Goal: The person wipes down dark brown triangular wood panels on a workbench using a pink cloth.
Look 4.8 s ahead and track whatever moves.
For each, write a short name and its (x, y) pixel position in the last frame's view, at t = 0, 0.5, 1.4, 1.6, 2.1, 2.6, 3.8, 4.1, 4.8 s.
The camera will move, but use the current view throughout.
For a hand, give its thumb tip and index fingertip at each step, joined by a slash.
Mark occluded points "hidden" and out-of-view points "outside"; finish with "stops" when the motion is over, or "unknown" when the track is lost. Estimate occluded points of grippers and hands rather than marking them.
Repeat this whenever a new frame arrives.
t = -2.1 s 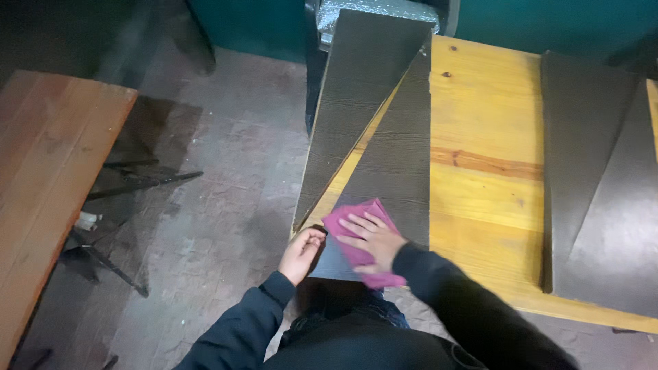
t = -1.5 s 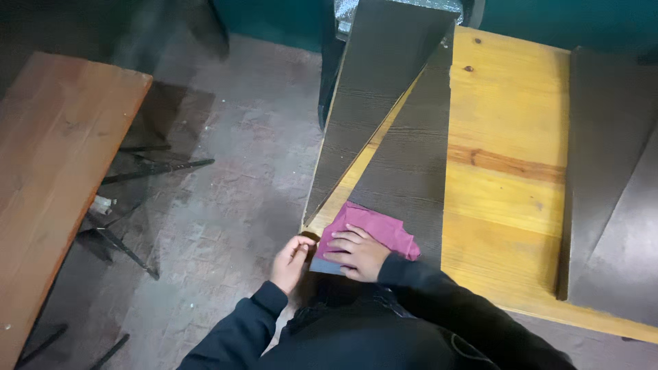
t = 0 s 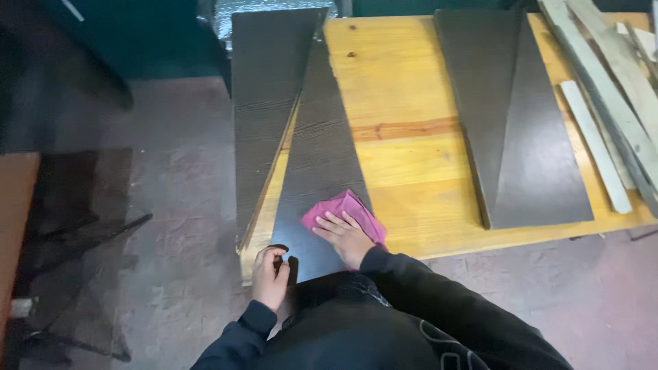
pink cloth: (345, 220) (359, 229) (551, 211) (561, 214) (610, 200) stops
left hand: (284, 262)/(286, 253) (345, 235)/(335, 220) (544, 199)/(540, 190) (568, 201)/(563, 191) (555, 204)/(538, 185) (519, 202)/(515, 191) (331, 232)/(335, 227) (294, 236)/(296, 229) (290, 230)/(271, 215)
right hand: (334, 240)/(311, 229) (361, 215)/(352, 197) (571, 205)/(553, 193) (567, 208)/(561, 198) (617, 191)/(614, 186) (614, 181)/(631, 169) (425, 202)/(415, 204) (381, 222)/(372, 220) (373, 223)/(370, 214)

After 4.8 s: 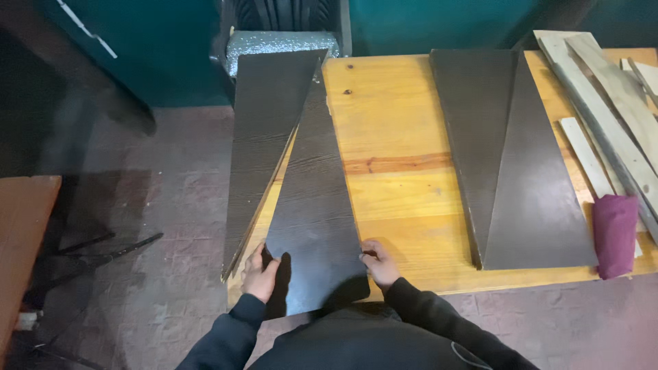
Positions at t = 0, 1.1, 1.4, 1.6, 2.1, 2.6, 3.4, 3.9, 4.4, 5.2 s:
dark brown triangular panel with chipped edge: (315, 211) (345, 216) (376, 202) (400, 197) (424, 197) (418, 193) (415, 188) (420, 188) (426, 184) (426, 183)
left hand: (276, 260)/(261, 243) (292, 246)/(294, 251) (324, 232)/(325, 232) (348, 225)/(350, 223) (371, 218)/(376, 214) (365, 208)/(366, 204) (363, 218)/(359, 205) (377, 221)/(360, 208) (392, 218)/(371, 203) (400, 218)/(380, 197)
right hand: (362, 255)/(360, 246) (389, 251)/(388, 241) (418, 239)/(421, 229) (439, 232)/(442, 225) (470, 225)/(469, 218) (466, 249)/(468, 222) (470, 257)/(471, 228) (485, 274)/(483, 234) (486, 281)/(480, 237) (489, 279)/(487, 238)

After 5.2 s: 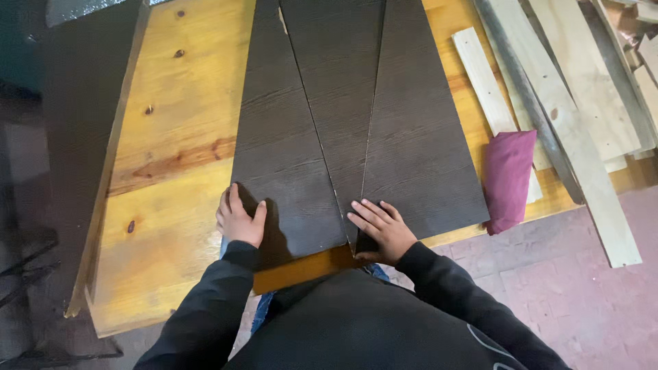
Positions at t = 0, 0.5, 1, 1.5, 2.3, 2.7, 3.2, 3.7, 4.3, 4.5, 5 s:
pink cloth: (509, 179) (509, 179) (509, 179) (509, 179) (509, 179) (498, 169) (463, 185) (334, 212) (196, 241) (172, 238) (207, 225)
left hand: (263, 205)/(235, 186) (273, 222)/(240, 199) (273, 220)/(237, 199) (276, 220)/(240, 198) (313, 200)/(295, 170) (421, 208)/(429, 182) (414, 213)/(414, 184) (326, 206)/(328, 194) (174, 239)/(175, 227) (148, 233)/(149, 224) (102, 178)/(91, 156)
right hand: (356, 259)/(348, 215) (354, 255)/(341, 222) (347, 258)/(340, 222) (350, 257)/(343, 225) (479, 197)/(484, 186) (493, 200)/(520, 189) (476, 200)/(482, 191) (355, 220)/(341, 206) (205, 242)/(207, 216) (181, 235)/(190, 206) (211, 219)/(225, 204)

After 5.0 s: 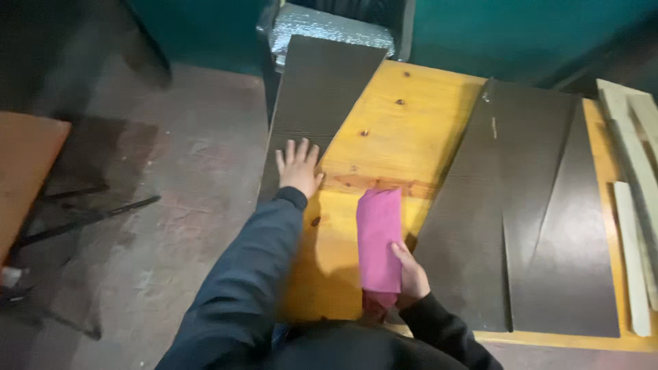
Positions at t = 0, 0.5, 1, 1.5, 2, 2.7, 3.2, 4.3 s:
pink cloth: (379, 247) (377, 248) (369, 241) (371, 227) (367, 154) (372, 139) (372, 131) (368, 131)
dark brown triangular panel: (314, 118) (311, 116) (319, 152) (324, 173) (320, 172) (326, 161) stops
left hand: (319, 170)/(318, 148) (319, 181)/(312, 154) (311, 236)/(309, 208) (314, 266)/(309, 240) (333, 184)/(327, 162) (336, 177)/(324, 145) (339, 173)/(328, 145) (336, 173)/(330, 148)
right hand: (398, 244)/(399, 234) (391, 250)/(383, 242) (381, 240)/(379, 228) (381, 230)/(381, 220) (376, 165)/(394, 131) (340, 139)/(360, 117) (343, 135)/(357, 113) (341, 137)/(352, 113)

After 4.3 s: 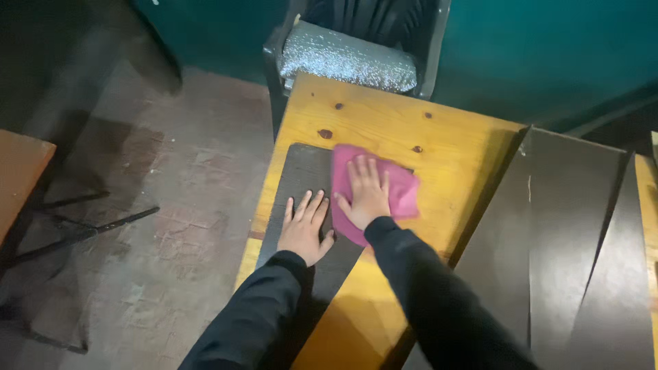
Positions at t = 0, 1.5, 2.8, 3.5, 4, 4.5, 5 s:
pink cloth: (372, 191) (378, 199) (372, 182) (340, 190) (334, 190) (327, 190) (333, 185)
left hand: (332, 232)/(327, 201) (328, 227)/(326, 198) (331, 227)/(323, 205) (318, 220)/(312, 196) stops
right hand: (342, 188)/(357, 160) (348, 200)/(362, 166) (337, 190)/(348, 155) (313, 206)/(307, 170) (312, 204)/(298, 174) (300, 208)/(287, 174) (301, 203)/(293, 170)

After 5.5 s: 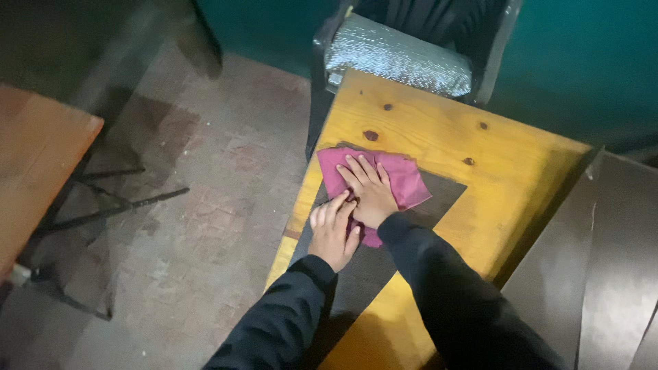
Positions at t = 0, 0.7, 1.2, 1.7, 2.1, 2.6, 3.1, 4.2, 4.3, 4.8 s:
pink cloth: (372, 187) (373, 176) (374, 202) (378, 216) (378, 221) (358, 226) (364, 225) (359, 243) (364, 240) (358, 240)
left hand: (358, 227)/(356, 204) (353, 225)/(354, 202) (354, 223)/(352, 202) (350, 224)/(351, 222) (336, 259)/(337, 237) (332, 285)/(337, 280) (328, 287)/(333, 285) stops
right hand: (336, 199)/(336, 166) (335, 183)/(346, 152) (351, 213)/(345, 177) (349, 238)/(343, 200) (345, 240)/(345, 198) (323, 241)/(330, 202) (333, 233)/(341, 195) (339, 269)/(326, 234) (341, 268)/(327, 234) (331, 265)/(319, 230)

